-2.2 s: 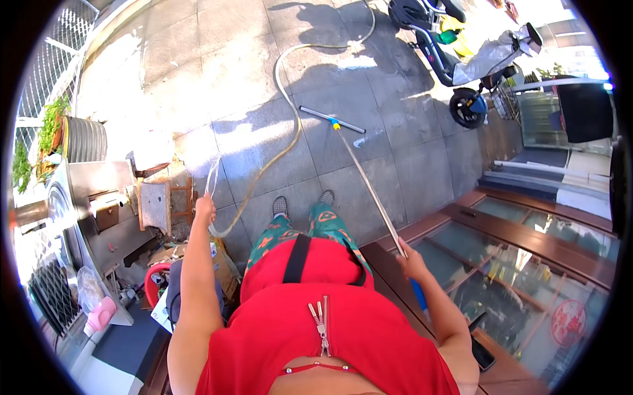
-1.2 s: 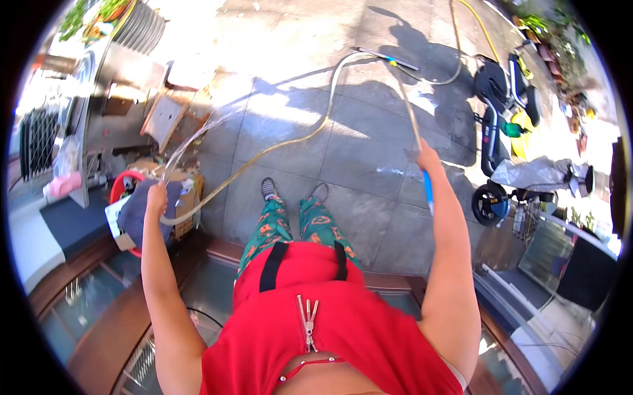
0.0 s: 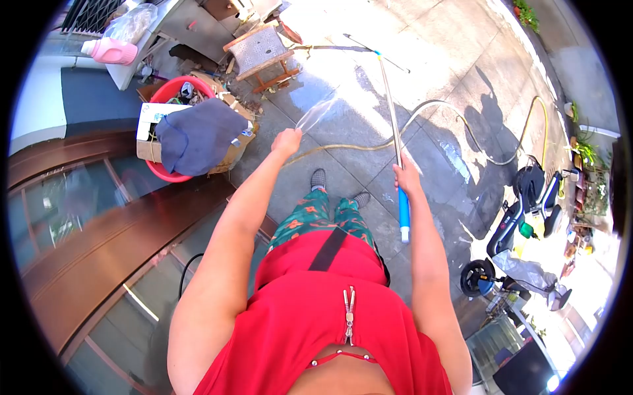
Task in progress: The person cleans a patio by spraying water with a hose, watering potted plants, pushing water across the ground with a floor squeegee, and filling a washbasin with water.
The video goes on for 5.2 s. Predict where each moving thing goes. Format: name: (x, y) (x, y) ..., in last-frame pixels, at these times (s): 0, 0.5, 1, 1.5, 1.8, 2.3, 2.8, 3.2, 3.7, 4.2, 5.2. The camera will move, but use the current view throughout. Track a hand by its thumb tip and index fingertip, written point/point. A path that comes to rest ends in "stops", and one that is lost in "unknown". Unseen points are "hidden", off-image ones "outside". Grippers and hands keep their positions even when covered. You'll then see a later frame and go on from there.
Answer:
long yellowish garden hose: (346, 147) (359, 141) (417, 120) (383, 110) (371, 95) (332, 74) (315, 76) (312, 83) (331, 98) (345, 115) (399, 59)
floor squeegee with blue grip: (395, 128) (394, 157) (395, 79) (400, 52) (387, 47) (360, 31) (353, 33) (350, 34) (365, 45) (377, 52) (418, 24)
wooden stool with woven seat: (258, 50) (258, 50) (258, 50) (258, 50) (258, 50) (258, 50) (258, 53) (280, 55) (293, 92) (285, 142) (302, 122)
left hand: (298, 130)/(293, 138) (308, 112)/(306, 125) (348, 70)/(352, 84) (394, 60)/(398, 69) (386, 38)/(383, 37) (346, 37)/(349, 53) (268, 59)/(272, 63) (283, 68)/(283, 72) (286, 107)/(281, 109) (278, 159)/(269, 161) (392, 61)/(392, 64)
right hand: (393, 170)/(400, 154) (403, 226)/(409, 206) (378, 108)/(384, 97) (401, 85)/(393, 94) (391, 73)/(385, 85) (362, 57)/(355, 68) (355, 57)/(348, 67) (356, 58)/(350, 69) (378, 65)/(372, 75) (390, 70)/(385, 81) (441, 30)/(436, 39)

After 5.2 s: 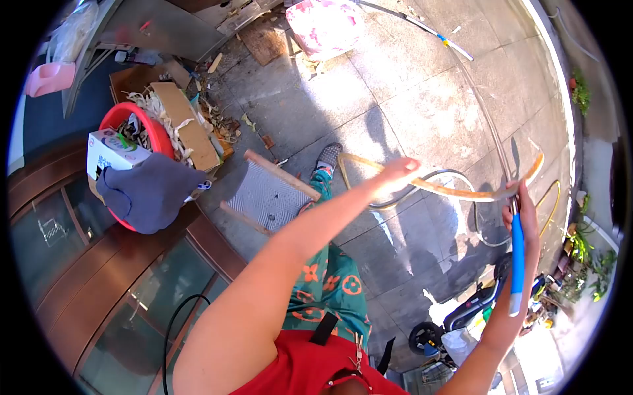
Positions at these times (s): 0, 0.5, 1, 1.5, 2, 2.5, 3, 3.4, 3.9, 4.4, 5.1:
long yellowish garden hose: (435, 189) (393, 145) (376, 130) (386, 125) (393, 122) (392, 221) (382, 229) (344, 179) (351, 136) (359, 120) (450, 30)
floor squeegee with blue grip: (497, 143) (461, 84) (446, 76) (447, 76) (441, 70) (456, 156) (389, 249) (417, 102) (434, 193) (445, 46) (523, 72)
stool with pink floral cushion: (324, 27) (324, 27) (325, 43) (282, 89) (274, 128) stops
left hand: (424, 171)/(421, 171) (312, 60)/(307, 67) (306, 50)/(304, 55) (256, 114)/(255, 118) (369, 144)/(376, 118) (388, 154)/(381, 145) (312, 115)/(299, 114) (294, 76)/(291, 80) (304, 46)/(301, 50) (325, 16)/(322, 20) outside
right hand: (525, 181)/(508, 189) (483, 144)/(472, 153) (462, 127)/(451, 134) (461, 121)/(448, 129) (440, 105)/(429, 117) (440, 258)/(453, 232) (393, 363)/(404, 341) (412, 172)/(419, 152) (429, 346)/(443, 316) (458, 121)/(458, 106) (562, 170)/(554, 148)

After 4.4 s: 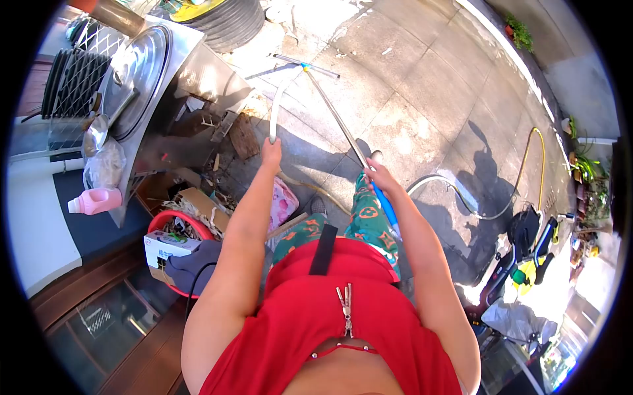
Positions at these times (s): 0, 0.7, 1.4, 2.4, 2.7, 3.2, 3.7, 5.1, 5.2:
long yellowish garden hose: (316, 190) (347, 111) (330, 95) (318, 68) (317, 44) (322, 53) (326, 83) (312, 59) (310, 56)
floor squeegee with blue grip: (344, 128) (407, 105) (363, 62) (323, 51) (329, 46) (333, 59) (398, 71) (397, 49) (389, 37)
left hand: (278, 138)/(277, 140) (296, 77)/(294, 87) (296, 59)/(296, 61) (325, 77)/(318, 80) (309, 48)/(311, 48) (315, 27)/(323, 33) (285, 23)/(287, 40) (273, 13)/(268, 27) (272, 13)/(268, 27)
right hand: (364, 170)/(366, 158) (460, 154)/(452, 141) (398, 100)/(395, 96) (318, 66)/(323, 56) (322, 61)/(324, 44) (331, 80)/(340, 61) (423, 109)/(419, 94) (437, 79)/(432, 75) (423, 61)/(418, 59)

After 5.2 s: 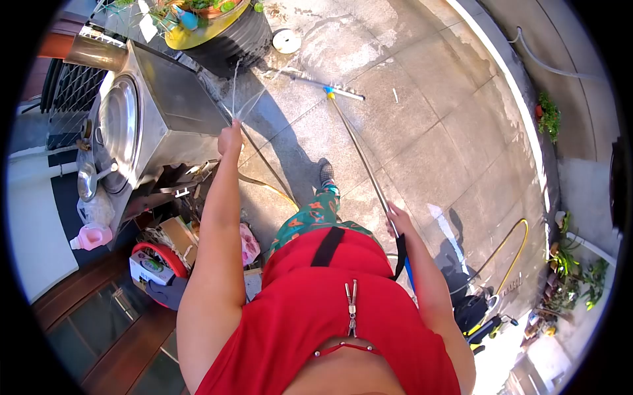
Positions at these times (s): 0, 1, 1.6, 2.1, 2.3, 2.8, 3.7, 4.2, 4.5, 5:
long yellowish garden hose: (267, 187) (285, 150) (311, 121) (316, 105) (306, 96) (299, 74) (273, 54) (248, 24) (235, 15) (222, 30)
floor squeegee with blue grip: (368, 166) (367, 70) (429, 122) (407, 77) (397, 57) (445, 103) outside outside outside outside
left hand: (236, 120)/(233, 132) (253, 84)/(250, 100) (283, 54)/(275, 71) (291, 40)/(284, 56) (283, 32)/(276, 48) (274, 21)/(270, 36) (250, 11)/(251, 27) outside/(223, 12) outside/(208, 3) (195, 1)/(197, 16)
right hand: (388, 214)/(388, 203) (396, 73)/(399, 76) (472, 182)/(468, 168) (428, 111)/(426, 100) (419, 89)/(418, 80) (491, 157)/(491, 150) outside outside outside outside

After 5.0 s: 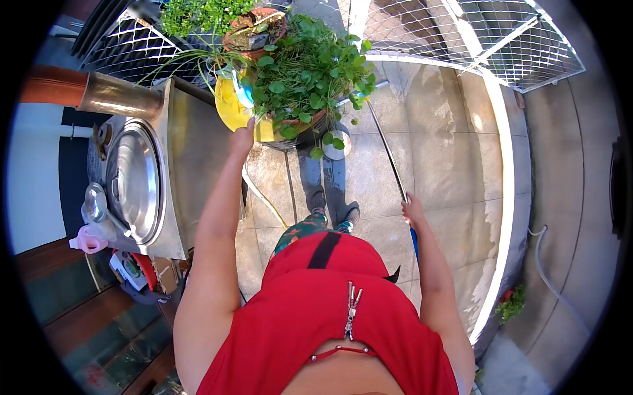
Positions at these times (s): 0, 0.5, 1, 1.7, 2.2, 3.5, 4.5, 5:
long yellowish garden hose: (263, 198) (267, 192) (271, 188) (266, 185) (274, 181) (283, 166) (283, 159) (287, 154)
floor squeegee with blue grip: (391, 160) (392, 165) (389, 152) (387, 151) (392, 153) (382, 111) (378, 97) (378, 97)
left hand: (252, 118)/(248, 137) (258, 110)/(252, 128) (261, 112)/(257, 132) (262, 110)/(258, 131) (269, 108)/(264, 129) (274, 80)/(272, 103) (272, 88)/(280, 107) (277, 80)/(281, 88)
right hand: (401, 203)/(406, 191) (395, 203)/(400, 194) (393, 194)/(397, 184) (389, 181)/(393, 173) (388, 199)/(393, 188) (372, 129)/(365, 134) (303, 126)/(297, 115) (269, 134)/(273, 145)

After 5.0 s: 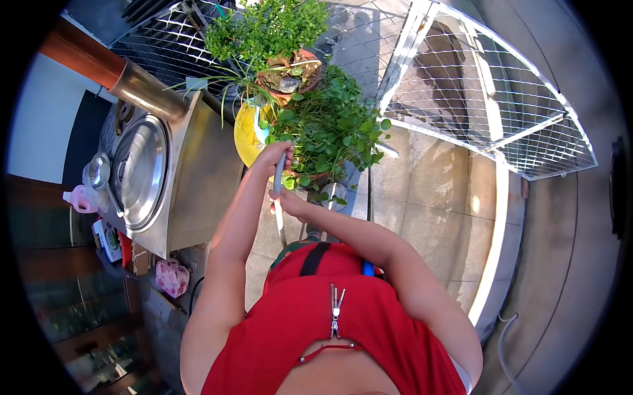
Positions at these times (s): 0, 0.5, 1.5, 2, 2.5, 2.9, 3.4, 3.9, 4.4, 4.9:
long yellowish garden hose: (279, 212) (282, 194) (276, 187) (266, 187) (266, 174) (268, 193) (289, 169) (288, 161) stops
left hand: (290, 141)/(291, 150) (293, 124)/(294, 132) (276, 192)/(279, 201) (260, 197)/(256, 201) (266, 181)/(260, 189) (286, 129)/(278, 139) (310, 102)/(300, 111) (309, 103)/(299, 112) (305, 106)/(296, 117) (301, 109)/(291, 121)
right hand: (269, 191)/(269, 200) (273, 184)/(274, 194) (291, 147)/(279, 156) (318, 126)/(312, 127) (310, 126)/(306, 125) (323, 136)/(321, 135) (354, 146)/(351, 144) (352, 145)/(350, 143) (339, 143)/(338, 141) (318, 134)/(316, 140)

